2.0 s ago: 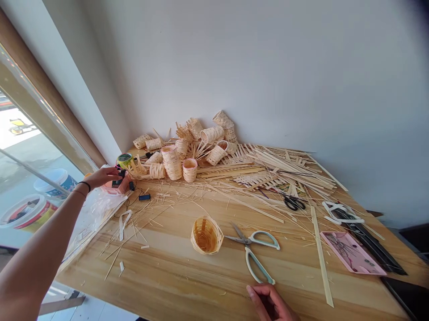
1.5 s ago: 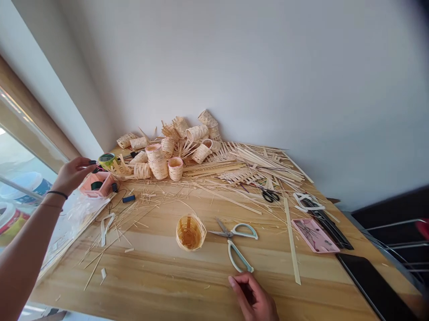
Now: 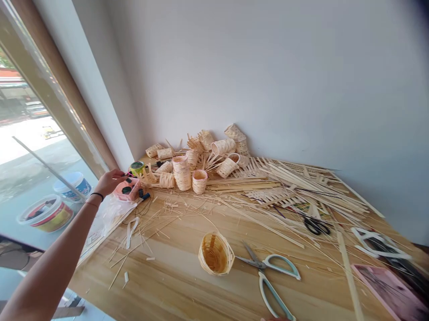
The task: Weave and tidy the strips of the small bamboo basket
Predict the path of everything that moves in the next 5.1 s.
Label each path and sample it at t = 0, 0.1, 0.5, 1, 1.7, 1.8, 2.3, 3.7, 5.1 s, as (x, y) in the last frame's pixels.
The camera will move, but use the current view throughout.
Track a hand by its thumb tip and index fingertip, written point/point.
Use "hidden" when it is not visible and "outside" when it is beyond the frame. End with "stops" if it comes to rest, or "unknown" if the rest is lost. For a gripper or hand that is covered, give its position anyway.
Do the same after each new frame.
small woven bamboo basket: (216, 253) (216, 253) (216, 253) (234, 252) (223, 247) (224, 247) (224, 245) (227, 252) (225, 256)

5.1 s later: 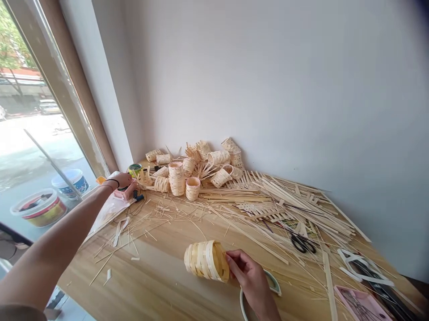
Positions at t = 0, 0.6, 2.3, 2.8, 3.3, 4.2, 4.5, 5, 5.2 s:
blue thread spool: (139, 198) (139, 198) (139, 198) (139, 198) (139, 198) (153, 196) (160, 200) (168, 205) (173, 210)

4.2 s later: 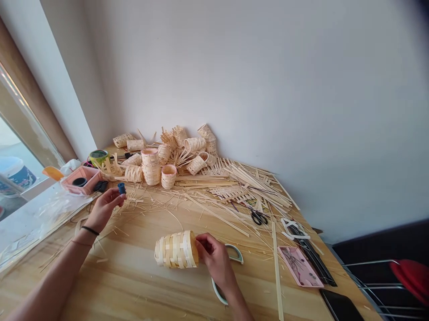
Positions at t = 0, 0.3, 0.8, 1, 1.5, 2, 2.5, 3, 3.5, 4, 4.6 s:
small woven bamboo basket: (176, 250) (175, 249) (175, 247) (175, 249) (185, 238) (186, 236) (186, 236) (185, 236) (185, 235) (184, 236) (178, 244)
blue thread spool: (122, 188) (131, 192) (141, 196) (146, 202) (119, 194) (115, 197) (111, 195) (115, 197) stops
left hand: (126, 195)/(125, 193) (134, 199)/(132, 196) (141, 206)/(141, 201) (144, 206)/(143, 202) (120, 193)/(119, 191) (123, 193)/(121, 188) (122, 191)/(114, 185) (157, 220)/(159, 214) (163, 246)/(172, 222) (137, 200)/(135, 198) (167, 256)/(177, 220)
right hand: (194, 238)/(192, 242) (192, 238)/(191, 243) (192, 238)/(192, 243) (192, 239)/(192, 243) (203, 234)/(202, 238) (205, 232)/(204, 236) (205, 231)/(204, 236) (204, 231)/(203, 235) (203, 231)/(201, 235) (202, 231)/(201, 235) (196, 237)/(194, 239)

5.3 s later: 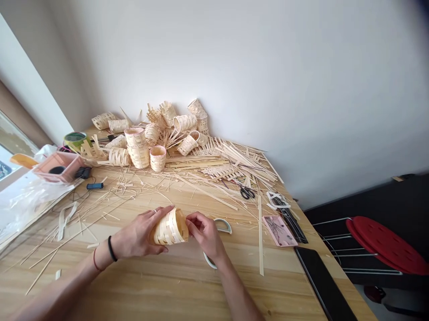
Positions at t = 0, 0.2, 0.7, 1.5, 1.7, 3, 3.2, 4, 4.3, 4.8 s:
small woven bamboo basket: (170, 227) (175, 225) (169, 221) (169, 220) (169, 220) (167, 218) (167, 218) (164, 212) (165, 214) (166, 217)
left hand: (164, 249)/(174, 206) (172, 251)/(177, 207) (170, 243)/(168, 201) (171, 242)/(170, 201) (170, 242)/(170, 200) (170, 234)/(169, 200) (170, 233)/(169, 200) (168, 225)/(164, 196) (168, 229)/(165, 196) (169, 231)/(168, 198)
right hand: (185, 219)/(184, 223) (189, 217)/(187, 221) (188, 222)/(183, 211) (187, 224)/(181, 211) (190, 221)/(182, 211) (194, 216)/(188, 217) (192, 217)/(188, 217) (190, 220)/(185, 220) (187, 224)/(182, 225) (188, 221)/(186, 222)

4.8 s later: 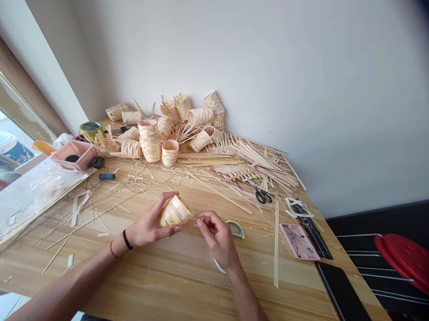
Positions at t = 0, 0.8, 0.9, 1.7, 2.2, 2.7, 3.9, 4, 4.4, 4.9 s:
small woven bamboo basket: (176, 213) (176, 213) (176, 213) (176, 214) (177, 215) (177, 217) (177, 217) (177, 218) (177, 218) (190, 210)
right hand: (198, 219)/(196, 221) (196, 219)/(198, 225) (196, 219)/(198, 226) (197, 222)/(199, 228) (196, 224)/(199, 231) (197, 223)/(201, 231) (195, 225)/(198, 231) (195, 225)/(198, 231) (195, 225)/(198, 231) (208, 218)/(210, 222)

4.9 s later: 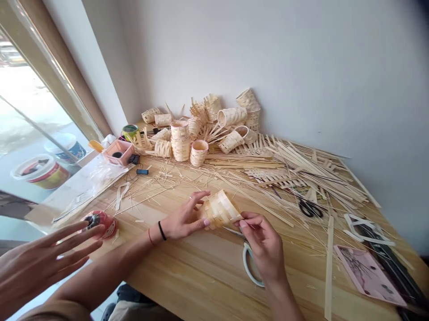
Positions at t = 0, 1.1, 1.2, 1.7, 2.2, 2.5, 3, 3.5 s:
red drink can: (101, 224) (116, 211) (139, 203) (186, 200) (183, 199) (183, 228) (191, 228) (195, 222)
left hand: (211, 224)/(211, 194) (120, 218)/(119, 192) (138, 209)/(135, 184) (184, 201)/(185, 179) (177, 185)/(181, 185) (183, 224)/(197, 205) (194, 234)/(205, 215) (193, 234)/(208, 214)
right hand: (241, 220)/(243, 226) (232, 222)/(233, 224) (230, 221)/(232, 224) (232, 218)/(233, 221) (231, 219)/(231, 223) (222, 223)/(221, 226) (220, 225)/(215, 227) (218, 228)/(216, 233)

